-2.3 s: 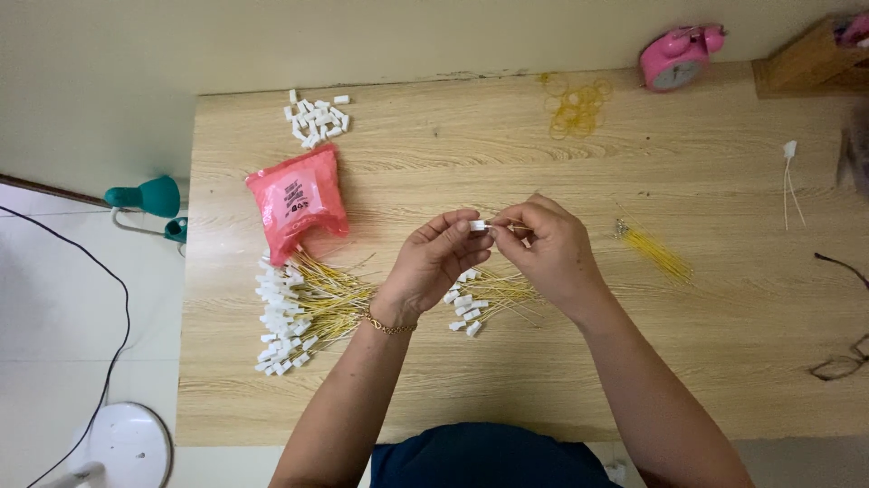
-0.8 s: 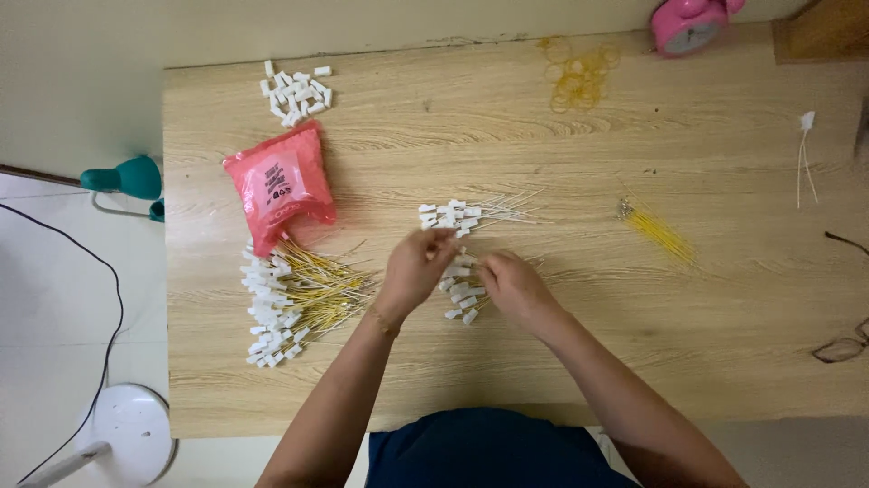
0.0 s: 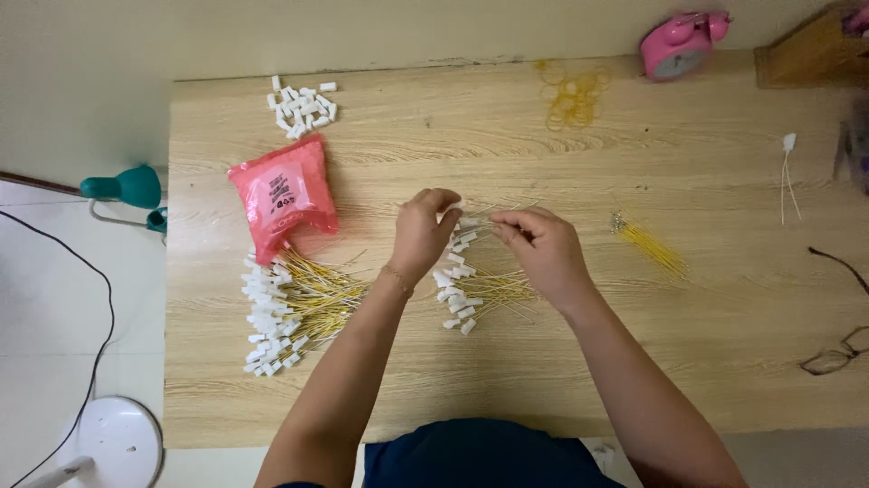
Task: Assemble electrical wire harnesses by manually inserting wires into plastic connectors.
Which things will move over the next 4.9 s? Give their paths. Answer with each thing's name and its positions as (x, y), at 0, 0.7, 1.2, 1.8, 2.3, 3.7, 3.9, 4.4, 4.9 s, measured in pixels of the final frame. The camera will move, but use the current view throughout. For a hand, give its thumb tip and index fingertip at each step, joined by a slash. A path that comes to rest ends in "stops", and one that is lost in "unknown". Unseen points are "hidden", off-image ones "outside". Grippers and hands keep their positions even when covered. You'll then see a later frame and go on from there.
bundle of yellow wires: (650, 245) (650, 245) (650, 245) (650, 245) (650, 245) (596, 224) (558, 216) (529, 229) (533, 234)
white connector with wire: (452, 216) (467, 222) (471, 228) (479, 235) (459, 277) hidden hidden hidden hidden
single yellow wire: (509, 224) (508, 225) (512, 230) (512, 233) (494, 285) hidden hidden hidden hidden
left hand: (458, 211)/(456, 201) (456, 227)/(462, 212) (454, 232)/(464, 219) (462, 234)/(472, 225) (458, 286)/(460, 282) (434, 210)/(438, 198) (465, 217)/(472, 206) (477, 228)/(481, 224) (458, 225)/(471, 211)
right hand: (495, 230)/(492, 220) (493, 228)/(494, 223) (497, 233)/(501, 224) (500, 236)/(502, 229) (558, 227)/(566, 218) (575, 210)/(581, 221) (539, 219)/(543, 225) (499, 232)/(502, 224) (505, 232)/(506, 225)

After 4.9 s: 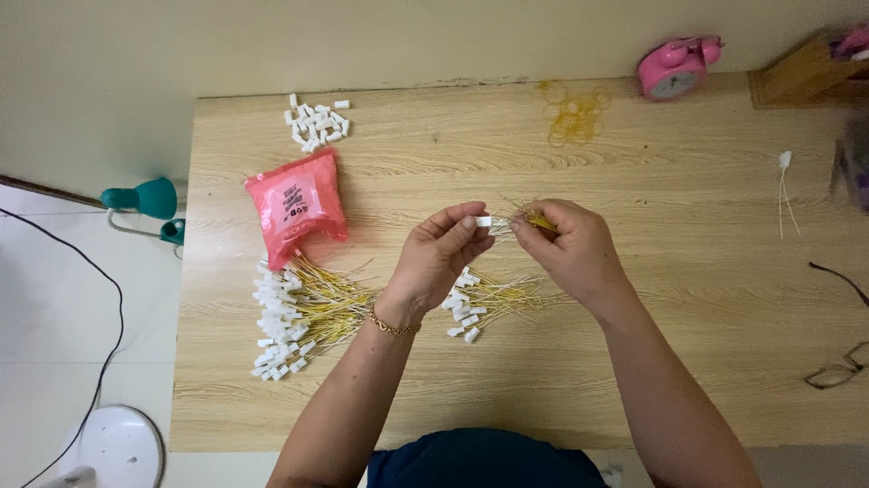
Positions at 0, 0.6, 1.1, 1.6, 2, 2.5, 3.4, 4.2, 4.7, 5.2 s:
bundle of yellow wires: (540, 222) (540, 228) (527, 221) (563, 221) (555, 224) (544, 231) (537, 234) (538, 247) (541, 249) (526, 250)
white connector with wire: (483, 221) (488, 228) (490, 230) (471, 275) hidden hidden hidden hidden hidden hidden
left hand: (469, 221)/(481, 208) (473, 226)/(480, 215) (477, 231)/(484, 221) (461, 279)/(464, 274) (472, 261)/(466, 252) (466, 254)/(462, 248) (489, 242)/(494, 245) (474, 237)/(489, 234) (474, 239)/(490, 237) (481, 249)/(487, 249)
right hand: (513, 224)/(514, 219) (512, 231)/(528, 234) (505, 229)/(518, 237) (551, 220)/(546, 231) (542, 229)/(546, 238) (520, 240)/(522, 246) (512, 238)/(512, 242) (511, 247)/(529, 253) (510, 248)/(523, 253) (505, 255)/(522, 261)

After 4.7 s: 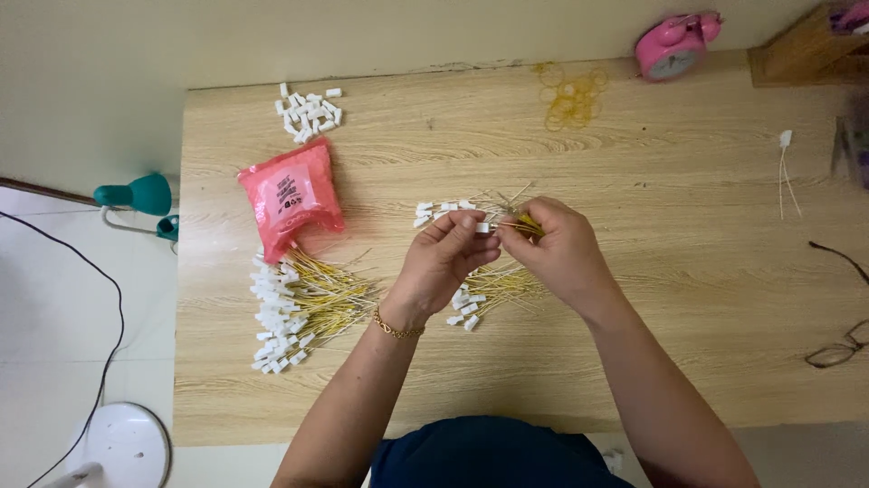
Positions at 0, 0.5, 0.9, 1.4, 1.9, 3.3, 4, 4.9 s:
bundle of yellow wires: (528, 225) (515, 229) (502, 243) (575, 199) (542, 208) (524, 219) (524, 248) (513, 305)
white connector with wire: (482, 228) (485, 236) (481, 257) hidden hidden hidden hidden hidden
white connector with wire: hidden hidden hidden hidden hidden (471, 221) (460, 246) (478, 305)
left hand: (465, 221)/(481, 218) (472, 231)/(478, 230) (470, 254)/(473, 255) (456, 207)/(454, 200) (466, 207)/(470, 201) (465, 228)/(474, 209) (445, 249)/(464, 228) (467, 301)/(481, 285)
right hand: (500, 228)/(514, 233) (496, 236)/(514, 241) (496, 248)/(498, 254) (559, 197)/(558, 196) (519, 214)/(520, 216) (502, 230)/(512, 222) (495, 255)/(505, 244) (498, 315)/(505, 306)

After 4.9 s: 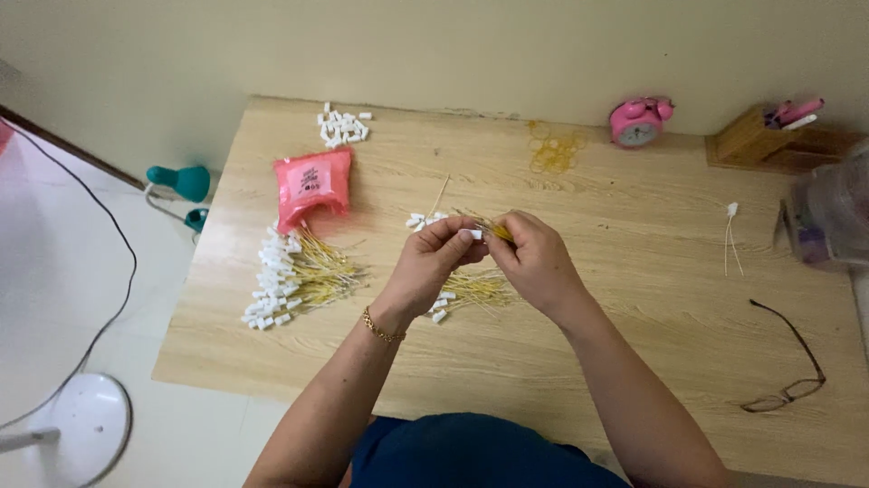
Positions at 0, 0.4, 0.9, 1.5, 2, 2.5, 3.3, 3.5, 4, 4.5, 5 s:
bundle of yellow wires: (501, 232) (508, 231) (522, 229) (517, 214) (513, 221) (515, 225) (482, 241) (525, 218) (505, 225) (506, 227) (499, 236)
white connector with wire: (475, 235) (449, 263) hidden hidden hidden hidden hidden hidden hidden hidden hidden
white connector with wire: hidden hidden hidden (438, 205) (468, 225) (479, 228) (462, 251) (442, 255) hidden hidden hidden
white connector with wire: hidden hidden hidden hidden hidden hidden hidden hidden hidden (462, 222) (473, 240)
left hand: (467, 233)/(479, 225) (451, 262)/(453, 255) (436, 219)/(439, 210) (446, 206)/(444, 200) (453, 222)/(464, 214) (462, 225)/(473, 217) (453, 248)/(458, 243) (442, 257)/(441, 253) (454, 243)/(451, 238) (461, 224)/(464, 219) (470, 239)/(473, 237)
right hand: (489, 237)/(495, 234) (504, 233)/(500, 244) (508, 234)/(512, 241) (497, 220)/(497, 220) (490, 227)/(496, 230) (494, 232)/(498, 235) (474, 244)/(486, 259) (510, 221)/(507, 231) (493, 230)/(500, 244) (490, 231)/(495, 236) (480, 241)/(488, 238)

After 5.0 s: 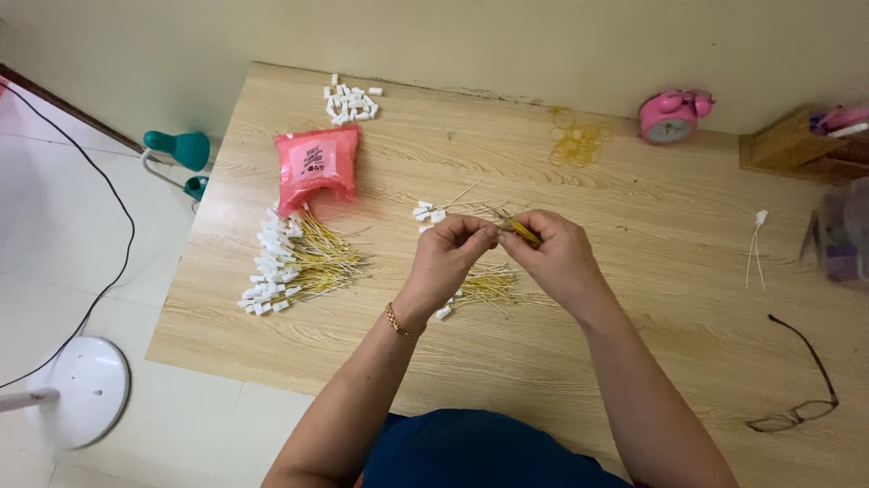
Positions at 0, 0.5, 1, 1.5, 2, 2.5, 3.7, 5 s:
bundle of yellow wires: (523, 230) (526, 231) (534, 233) (532, 235) (521, 231) (496, 246) (517, 213) (518, 226)
white connector with wire: (493, 233) (491, 231) (488, 236) (489, 238) (488, 242) (478, 257) hidden hidden
left hand: (490, 232)/(493, 230) (476, 228)/(485, 222) (473, 226)/(486, 225) (473, 228)/(484, 227) (474, 234)/(486, 232) (469, 251)/(478, 251) (488, 220)/(492, 213) (484, 236)/(487, 224)
right hand: (502, 235)/(510, 232) (511, 238)/(518, 235) (511, 240)/(519, 237) (511, 244)/(521, 242) (505, 238)/(513, 246) (486, 253)/(499, 261) (510, 222)/(502, 225) (507, 236)/(512, 230)

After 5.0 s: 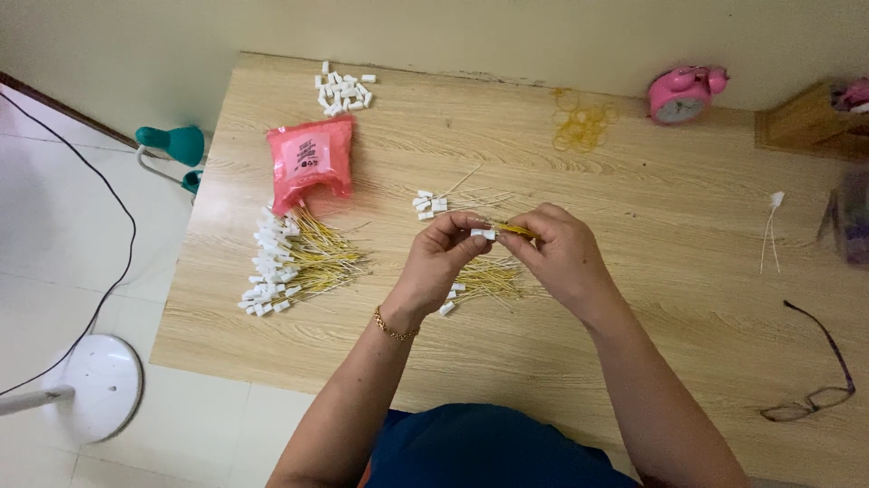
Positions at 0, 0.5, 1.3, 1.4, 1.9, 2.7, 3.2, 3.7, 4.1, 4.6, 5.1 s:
bundle of yellow wires: (516, 229) (507, 225) (534, 203) (524, 211) (524, 209) (525, 235) (518, 240) (509, 232) (493, 231) (497, 222) (524, 206)
white connector with wire: (485, 235) (479, 231) (450, 241) hidden hidden hidden hidden hidden hidden hidden hidden
white connector with wire: hidden hidden (429, 212) (428, 214) (443, 215) (479, 238) (487, 246) (480, 242) (476, 241) (460, 211) (460, 211)
left hand: (480, 239)/(483, 225) (475, 233)/(478, 221) (431, 221)/(425, 208) (429, 219)/(424, 208) (445, 222)/(445, 209) (463, 238)/(471, 228) (467, 242)/(477, 235) (464, 240)/(475, 233) (462, 239)/(471, 235) (425, 204)/(423, 199) (425, 201)/(425, 192)
right hand: (503, 240)/(510, 233) (494, 232)/(504, 235) (526, 208)/(526, 217) (516, 216)/(519, 226) (506, 219)/(508, 221) (510, 246)/(518, 237) (503, 250)/(508, 243) (496, 241)/(503, 243) (484, 239)/(491, 242) (499, 228)/(495, 224) (501, 212)/(501, 213)

